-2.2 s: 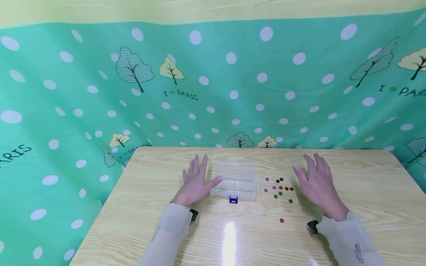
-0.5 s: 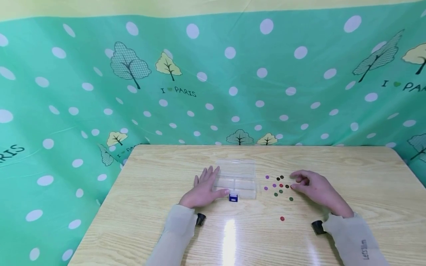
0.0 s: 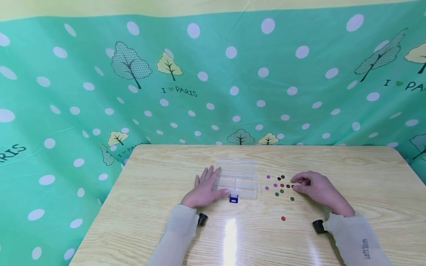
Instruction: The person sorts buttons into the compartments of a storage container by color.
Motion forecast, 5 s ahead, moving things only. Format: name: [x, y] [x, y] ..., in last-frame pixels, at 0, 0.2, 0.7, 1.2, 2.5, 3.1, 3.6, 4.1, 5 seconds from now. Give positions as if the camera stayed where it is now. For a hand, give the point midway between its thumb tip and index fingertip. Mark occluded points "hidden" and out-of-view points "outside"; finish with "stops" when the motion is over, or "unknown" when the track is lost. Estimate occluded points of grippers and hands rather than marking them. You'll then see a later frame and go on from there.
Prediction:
red button: [292, 186] [292, 186] [292, 186] [293, 186] [289, 181] [280, 177] [274, 175] [267, 175] [256, 177]
right hand: [292, 187] [292, 187] [293, 188] [293, 187] [290, 181] [282, 178] [275, 175] [268, 175] [256, 178]

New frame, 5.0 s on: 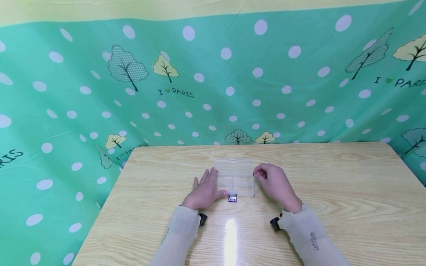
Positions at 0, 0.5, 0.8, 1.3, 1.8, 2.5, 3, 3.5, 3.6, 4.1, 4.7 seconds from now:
right hand: [254, 176] [250, 176] [249, 177] [248, 178] [249, 179] [250, 179] [254, 177] [261, 175] [262, 176] [269, 181] [272, 190]

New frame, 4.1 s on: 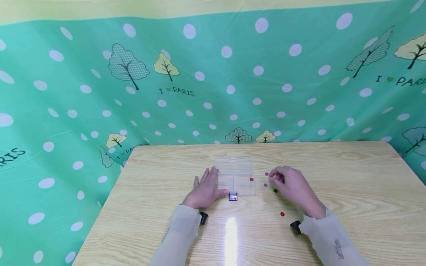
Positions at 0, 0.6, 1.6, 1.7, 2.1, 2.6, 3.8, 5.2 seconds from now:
right hand: [269, 180] [273, 189] [279, 203] [280, 205] [279, 212] [279, 216] stops

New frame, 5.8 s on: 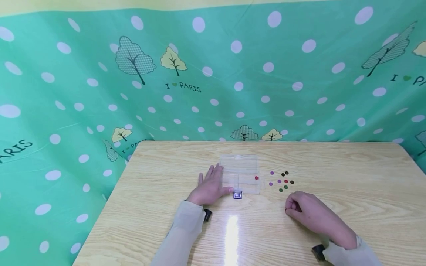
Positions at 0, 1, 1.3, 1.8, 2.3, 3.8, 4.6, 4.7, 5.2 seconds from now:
red button: [286, 211] [281, 201] [278, 199] [275, 195] [270, 191] [259, 179] [256, 178] stops
right hand: [285, 213] [281, 204] [278, 202] [276, 198] [271, 193] [260, 182] [256, 180] [255, 180] [253, 178]

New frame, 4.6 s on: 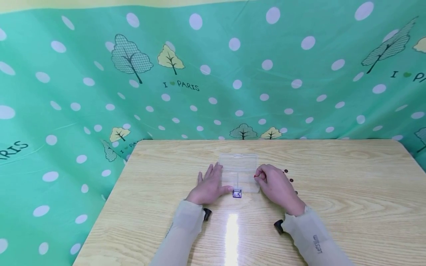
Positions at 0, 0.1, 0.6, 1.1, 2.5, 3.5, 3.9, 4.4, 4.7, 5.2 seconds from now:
right hand: [255, 179] [255, 179] [252, 177] [251, 177] [258, 176] [272, 171] [278, 169] [283, 168] [284, 172] [285, 176]

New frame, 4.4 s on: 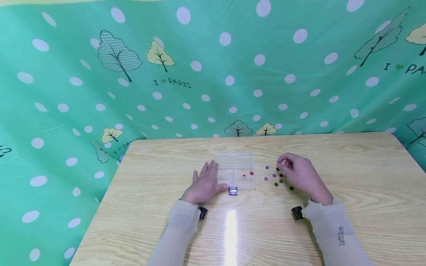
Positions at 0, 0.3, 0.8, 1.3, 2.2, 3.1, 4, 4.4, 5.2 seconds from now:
right hand: [278, 165] [279, 168] [280, 172] [280, 175] stops

